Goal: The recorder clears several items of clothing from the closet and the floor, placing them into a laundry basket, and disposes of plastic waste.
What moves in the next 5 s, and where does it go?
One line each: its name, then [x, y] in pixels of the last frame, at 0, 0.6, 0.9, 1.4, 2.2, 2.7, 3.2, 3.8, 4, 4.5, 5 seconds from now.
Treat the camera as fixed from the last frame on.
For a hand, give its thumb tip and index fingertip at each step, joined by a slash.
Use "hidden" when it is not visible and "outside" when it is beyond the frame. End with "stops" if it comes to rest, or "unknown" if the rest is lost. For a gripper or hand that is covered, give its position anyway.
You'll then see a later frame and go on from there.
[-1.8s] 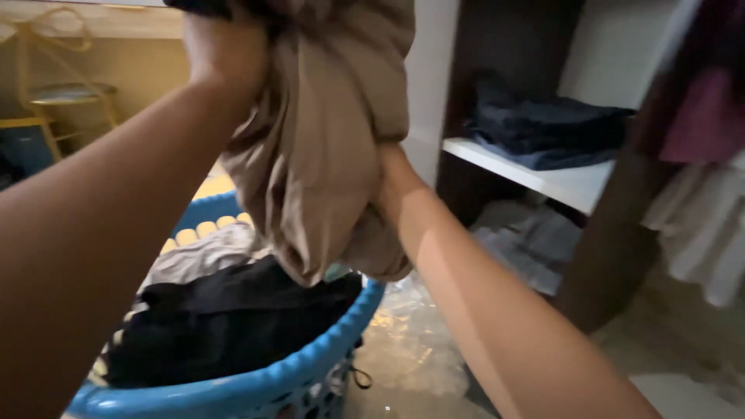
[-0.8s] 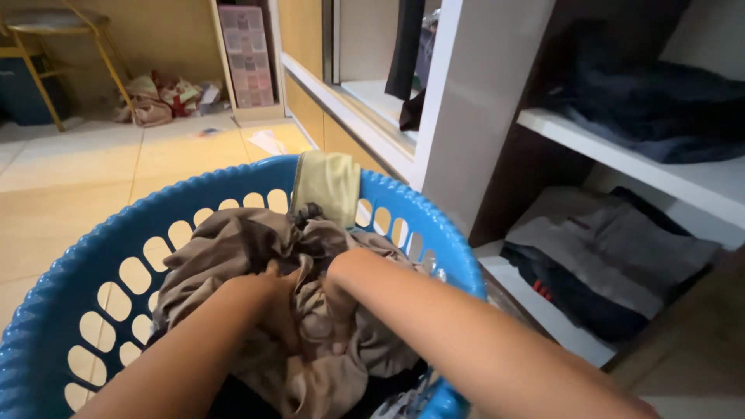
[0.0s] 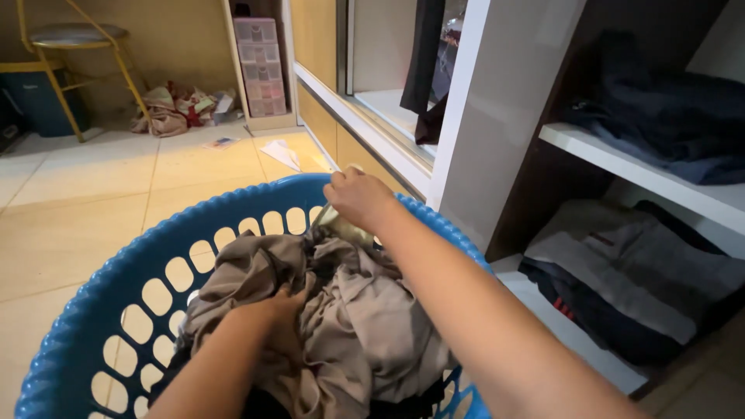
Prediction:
taupe garment: [326, 320] [276, 325] [269, 312] [271, 285] stops
pale yellow cloth: [341, 219] [343, 273] [348, 237] stops
flat black case: hidden hidden hidden outside outside [610, 310] [672, 286] [650, 349] [642, 346] hidden hidden
clear plastic bag: [533, 359] [533, 359] [533, 359] [533, 359] [533, 359] [533, 359] [533, 359] [533, 359] [533, 359] [533, 359] [551, 363]
left hand: [269, 353]/[282, 275] [269, 374]/[286, 285] [282, 355]/[302, 253] [503, 255]/[502, 203] [569, 398]/[556, 381] [603, 340]/[562, 333] [638, 304]/[633, 297] [654, 352]/[663, 338] [631, 358]/[639, 344] [492, 375]/[464, 303] [542, 391]/[490, 289]
right hand: [341, 198]/[332, 188] [358, 307]/[357, 288] [358, 318]/[351, 290] [600, 401]/[598, 382] outside [612, 330]/[615, 329] [647, 323]/[616, 318] [619, 354]/[601, 337] [614, 366]/[598, 354] outside/[524, 392] [525, 336]/[515, 325]

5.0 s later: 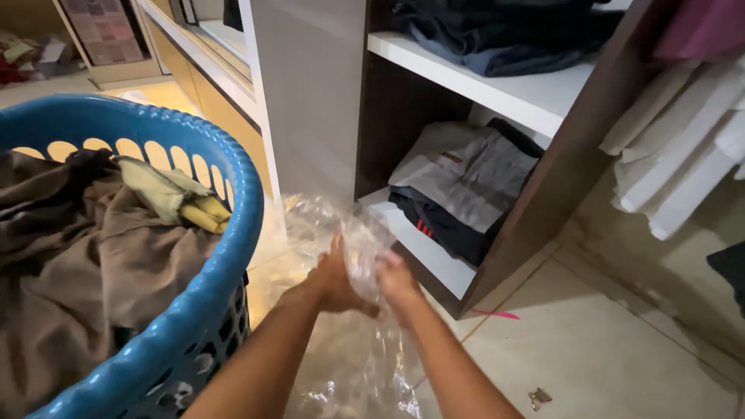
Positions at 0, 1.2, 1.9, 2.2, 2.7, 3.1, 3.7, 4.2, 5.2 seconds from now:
clear plastic bag: [349, 297] hidden hidden hidden hidden hidden hidden hidden outside
left hand: [373, 317]/[334, 229] outside unknown
right hand: [378, 268]/[371, 258] [237, 41]/outside unknown

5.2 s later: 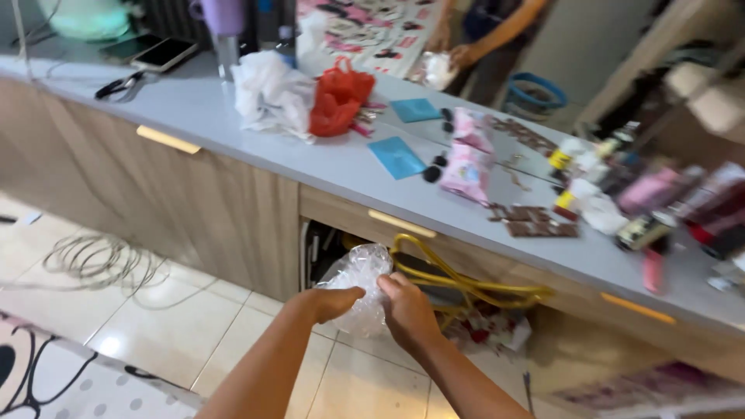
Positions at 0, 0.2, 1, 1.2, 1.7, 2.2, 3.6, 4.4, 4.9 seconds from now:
clear plastic bag: [359, 289] [346, 285] [345, 212] [345, 206] [353, 197] [356, 203] hidden hidden hidden
left hand: [365, 295]/[347, 306] [350, 295]/[340, 308] [324, 234]/[314, 226] [331, 231]/[322, 225] [338, 231]/[340, 210] [337, 234]/[342, 210] [290, 225]/[287, 192] [458, 154]/[473, 105] unknown
right hand: [384, 297]/[376, 284] [369, 293]/[362, 280] [356, 222]/[367, 208] [357, 211]/[359, 196] [364, 196]/[361, 188] [346, 207]/[352, 206] [287, 225]/[291, 225] [562, 261]/[583, 221] unknown

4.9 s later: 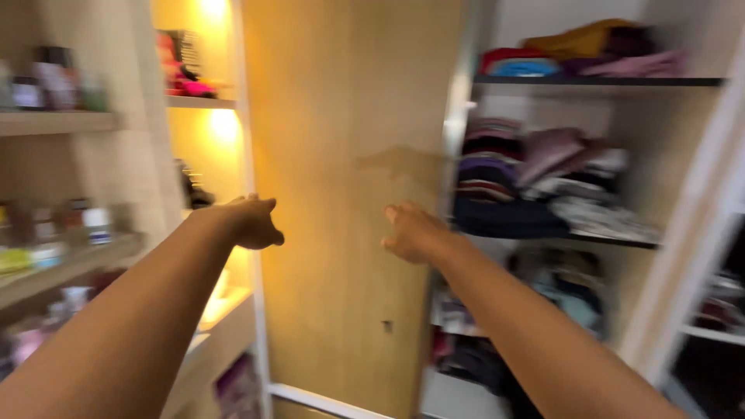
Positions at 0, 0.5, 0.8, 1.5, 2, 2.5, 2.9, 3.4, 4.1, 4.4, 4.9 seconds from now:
left hand: [278, 241]/[269, 204] [556, 244]/[551, 198] [723, 238]/[717, 191] outside outside outside outside outside outside outside outside
right hand: [385, 244]/[388, 210] [703, 255]/[699, 215] outside outside outside outside outside outside outside outside outside

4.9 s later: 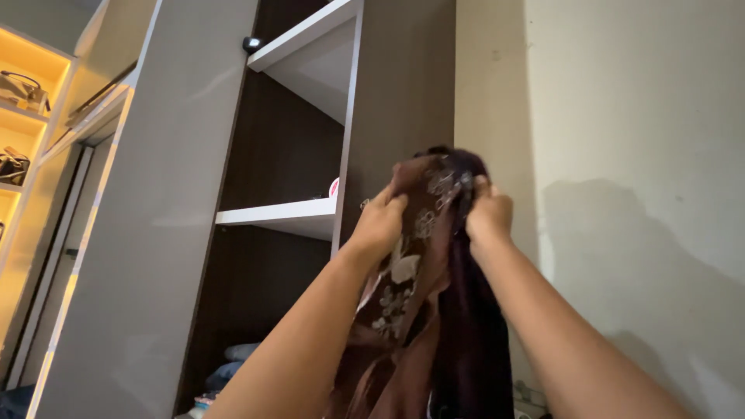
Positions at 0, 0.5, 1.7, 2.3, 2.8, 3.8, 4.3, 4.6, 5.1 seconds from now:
brown and dark purple patterned garments: [428, 291] [464, 307] [376, 316] [404, 316] [374, 321] [314, 408] outside outside outside
white garment: hidden hidden [478, 320] [513, 306] [427, 318] outside outside outside outside
left hand: [404, 201]/[409, 192] [497, 281]/[471, 244] [397, 281]/[385, 270] [425, 265]/[415, 256] [404, 282]/[387, 265] [372, 297]/[366, 292] [40, 401]/[26, 364] outside outside
right hand: [482, 175]/[469, 189] [470, 192]/[455, 205] [496, 252]/[494, 258] [514, 226]/[501, 222] [403, 215]/[386, 221] [321, 359]/[320, 328] [150, 292]/[166, 282] [51, 214]/[94, 204] outside/[14, 256]

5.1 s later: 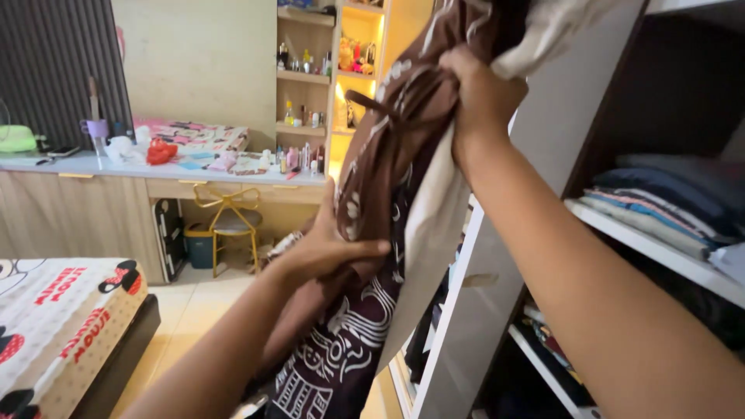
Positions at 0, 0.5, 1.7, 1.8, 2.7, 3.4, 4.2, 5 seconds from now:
brown and dark purple patterned garments: [378, 204] [372, 275] outside outside outside outside outside hidden
white garment: [436, 215] [427, 234] [369, 385] [360, 387] outside outside outside hidden
left hand: [383, 247]/[325, 182] [389, 351]/[378, 317] outside outside outside outside outside [576, 233]/[554, 218]
right hand: [453, 53]/[481, 52] [384, 211]/[412, 207] [347, 392]/[359, 382] [346, 398]/[357, 384] outside outside outside [618, 228]/[628, 212]

